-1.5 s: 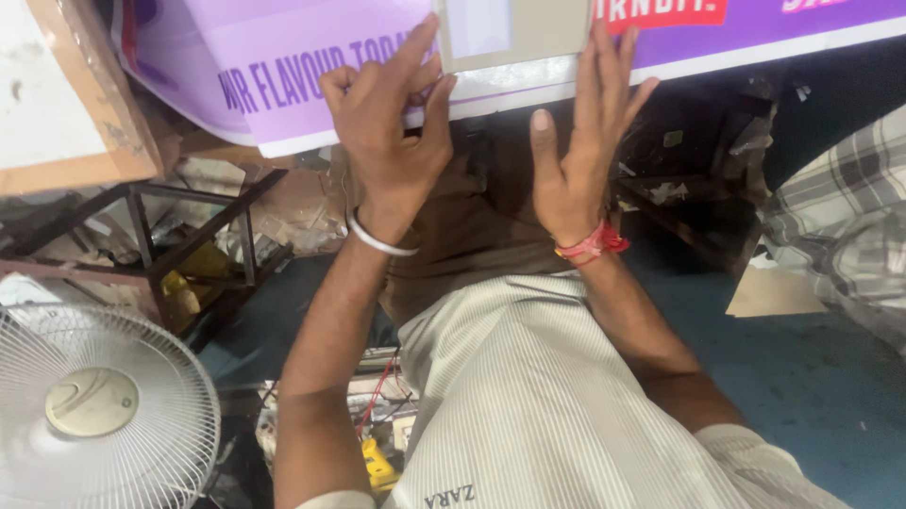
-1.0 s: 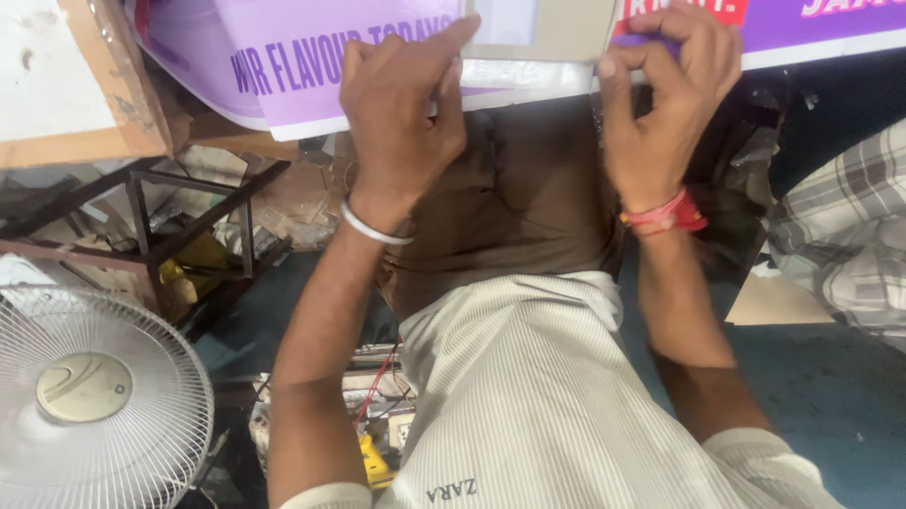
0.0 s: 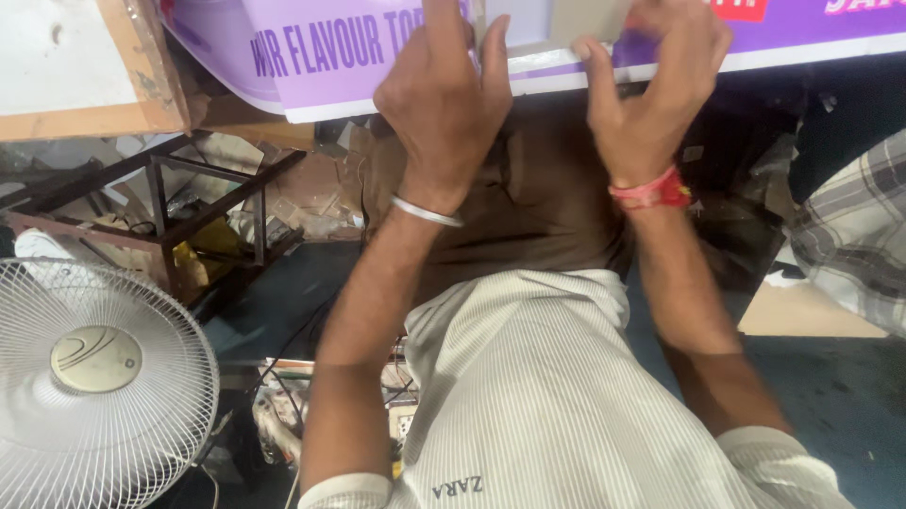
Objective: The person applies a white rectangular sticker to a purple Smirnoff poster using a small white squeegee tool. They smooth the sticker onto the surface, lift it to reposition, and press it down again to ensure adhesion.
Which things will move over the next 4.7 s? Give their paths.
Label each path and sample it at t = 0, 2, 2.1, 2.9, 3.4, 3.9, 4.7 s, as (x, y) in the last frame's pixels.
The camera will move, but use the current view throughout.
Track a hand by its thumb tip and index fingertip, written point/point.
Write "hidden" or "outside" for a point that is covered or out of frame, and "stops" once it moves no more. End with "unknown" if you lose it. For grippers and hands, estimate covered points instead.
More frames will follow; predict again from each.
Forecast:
grey and white rectangular card: (549, 23) outside outside (530, 5) outside (510, 8) outside
left hand: (498, 19)/(459, 2) outside (510, 9)/outside outside (546, 43)/outside (523, 42)/outside outside
right hand: (581, 48)/(624, 12) (564, 7)/outside (551, 13)/outside (521, 85)/(489, 30) (524, 64)/outside (515, 57)/outside (536, 111)/(488, 44)

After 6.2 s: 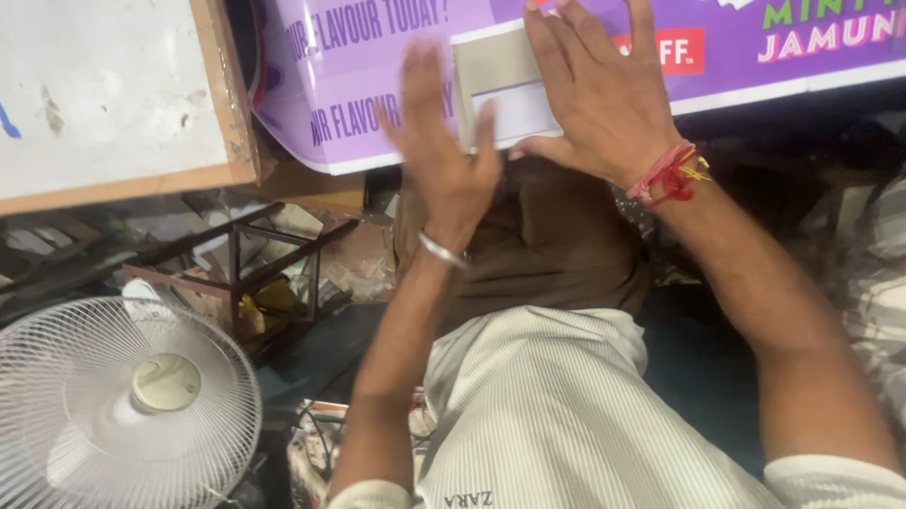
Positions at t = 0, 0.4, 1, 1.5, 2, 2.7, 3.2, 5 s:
grey and white rectangular card: (515, 85) (514, 93) (517, 110) (520, 101) (519, 94) (515, 87) (506, 110) hidden
left hand: (496, 101)/(429, 38) (464, 87)/(459, 13) (511, 127)/(452, 72) (559, 115)/(512, 44) (548, 91)/(499, 23) (464, 94)/(440, 35) (483, 102)/(464, 45) outside
right hand: (522, 150)/(541, 9) (550, 181)/(509, 61) (537, 173)/(524, 42) (544, 146)/(527, 45) (530, 152)/(536, 43) (515, 190)/(529, 127) (503, 177)/(514, 39) (646, 66)/(650, 40)

